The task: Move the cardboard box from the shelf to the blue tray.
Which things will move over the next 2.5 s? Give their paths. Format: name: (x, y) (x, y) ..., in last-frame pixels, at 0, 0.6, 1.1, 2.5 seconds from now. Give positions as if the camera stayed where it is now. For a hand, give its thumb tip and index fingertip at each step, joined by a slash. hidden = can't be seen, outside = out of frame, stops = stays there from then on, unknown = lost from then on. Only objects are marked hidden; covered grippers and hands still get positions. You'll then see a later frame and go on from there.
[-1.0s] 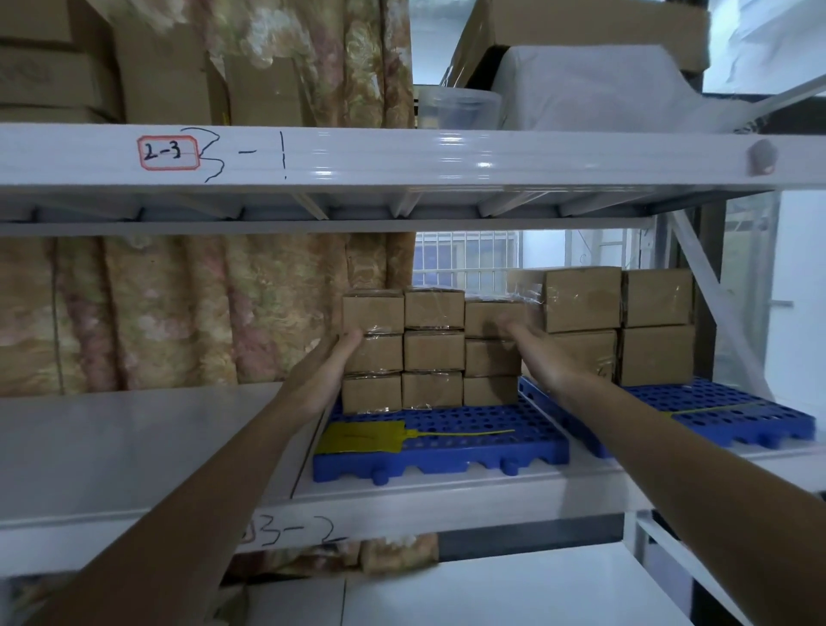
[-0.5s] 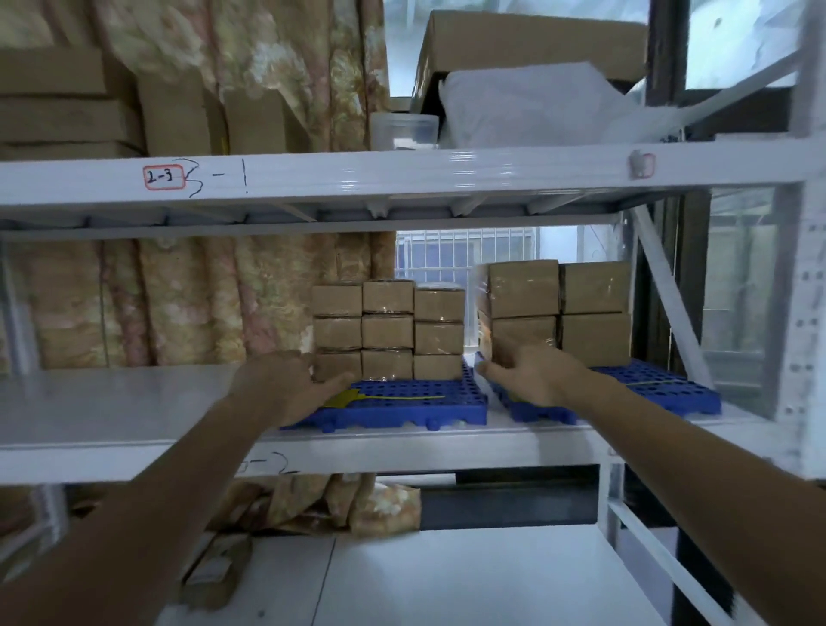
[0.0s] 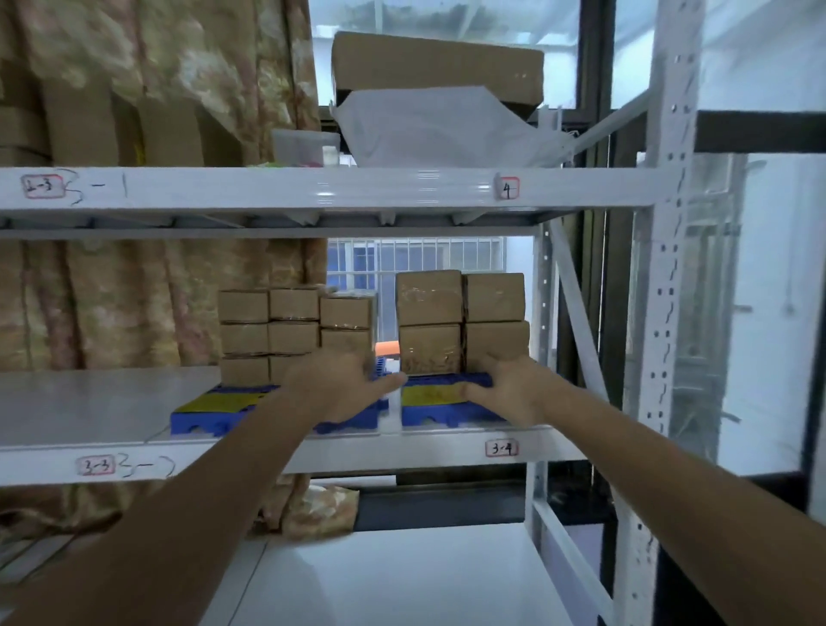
left hand: (408, 370)/(370, 379) (451, 307)/(409, 287) (443, 309)/(394, 298) (446, 309)/(397, 300)
right hand: (451, 382)/(465, 369) (511, 301)/(520, 285) (531, 278)/(522, 300) (564, 279)/(548, 299)

